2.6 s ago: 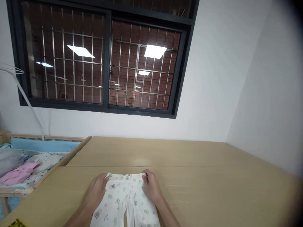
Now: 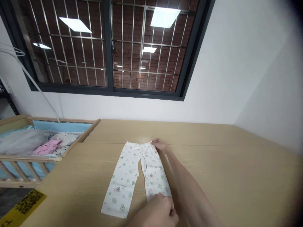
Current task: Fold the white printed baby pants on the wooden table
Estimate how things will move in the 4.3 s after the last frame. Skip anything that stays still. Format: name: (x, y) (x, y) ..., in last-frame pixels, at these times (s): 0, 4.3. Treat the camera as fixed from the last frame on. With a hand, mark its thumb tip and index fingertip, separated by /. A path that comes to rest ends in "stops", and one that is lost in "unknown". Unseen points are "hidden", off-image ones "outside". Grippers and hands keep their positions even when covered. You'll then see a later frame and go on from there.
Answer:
white printed baby pants: (137, 177) (138, 186)
right hand: (151, 143)/(153, 142) (153, 222)/(148, 219)

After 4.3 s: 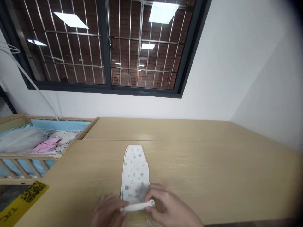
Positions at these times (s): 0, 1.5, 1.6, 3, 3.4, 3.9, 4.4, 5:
white printed baby pants: (135, 178) (136, 159) (136, 159) (137, 160) (136, 159) (135, 153) (135, 149) (135, 148)
right hand: (150, 209)/(145, 207) (119, 175)/(112, 162) (116, 186)/(109, 172) (141, 148)/(139, 149) (148, 179)/(140, 159) (143, 155)/(139, 153) (142, 145)/(143, 143) (131, 156)/(129, 144)

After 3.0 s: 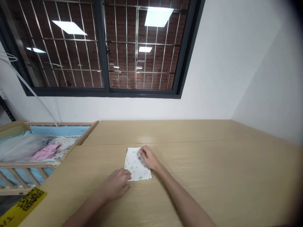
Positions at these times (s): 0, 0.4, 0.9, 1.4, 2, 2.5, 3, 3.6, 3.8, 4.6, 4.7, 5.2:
white printed baby pants: (137, 165) (137, 164) (135, 157) (135, 153) (136, 152) (134, 153) (136, 153) (139, 153) (138, 159) (139, 164) stops
left hand: (129, 185)/(132, 182) (125, 179)/(128, 181) (127, 156)/(127, 158) (129, 154)/(127, 155) (139, 155)/(135, 145) (135, 157)/(129, 148) (137, 162)/(133, 148) (130, 153)/(132, 150) (130, 155)/(130, 146) (147, 178)/(142, 172) (149, 184)/(146, 172) (149, 185)/(147, 174)
right hand: (141, 152)/(139, 153) (149, 184)/(140, 163) (143, 159)/(139, 157) (143, 149)/(144, 146) (131, 160)/(129, 148) (135, 158)/(135, 149) (138, 161)/(138, 149) (143, 151)/(145, 145) (144, 147)/(149, 146) (141, 153)/(143, 145) (139, 154)/(137, 146) (131, 166)/(127, 159)

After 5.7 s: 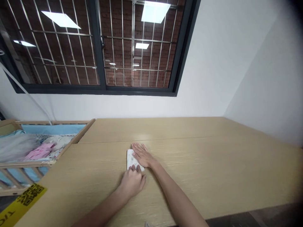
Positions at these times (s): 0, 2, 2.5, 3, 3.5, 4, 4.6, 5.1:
white printed baby pants: (134, 160) hidden hidden (105, 189) (130, 185) (129, 187) (127, 179) (124, 182)

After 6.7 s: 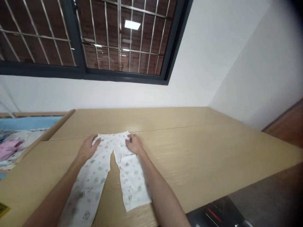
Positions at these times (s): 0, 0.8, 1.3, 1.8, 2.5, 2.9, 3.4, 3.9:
white printed baby pants: (111, 173) (116, 171) (118, 166) (117, 166) (117, 166) (110, 167) (100, 172) (100, 173)
left hand: (102, 141)/(101, 138) (107, 146)/(105, 140) (145, 189)/(141, 190) (149, 198)/(148, 199) (151, 200)/(150, 198) (128, 188)/(127, 200) (71, 207)/(74, 213) unknown
right hand: (128, 143)/(129, 139) (128, 133)/(129, 134) (132, 132)/(133, 133) (133, 132)/(134, 130) (134, 135)/(135, 134) (127, 128)/(129, 126) (108, 130)/(110, 126) (106, 136)/(104, 134)

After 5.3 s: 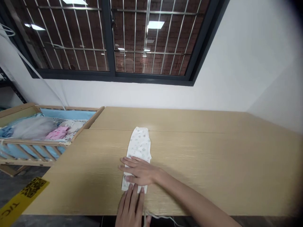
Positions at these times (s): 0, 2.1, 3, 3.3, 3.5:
white printed baby pants: (138, 158) (143, 165) (143, 150) stops
left hand: (147, 210)/(143, 191) (132, 195)/(141, 192) (135, 135)/(137, 132) (146, 170)/(143, 156) (145, 181)/(143, 172)
right hand: (126, 180)/(118, 167) (156, 188)/(149, 189) (148, 137)/(147, 136) (139, 142)/(137, 132) (126, 168)/(119, 155)

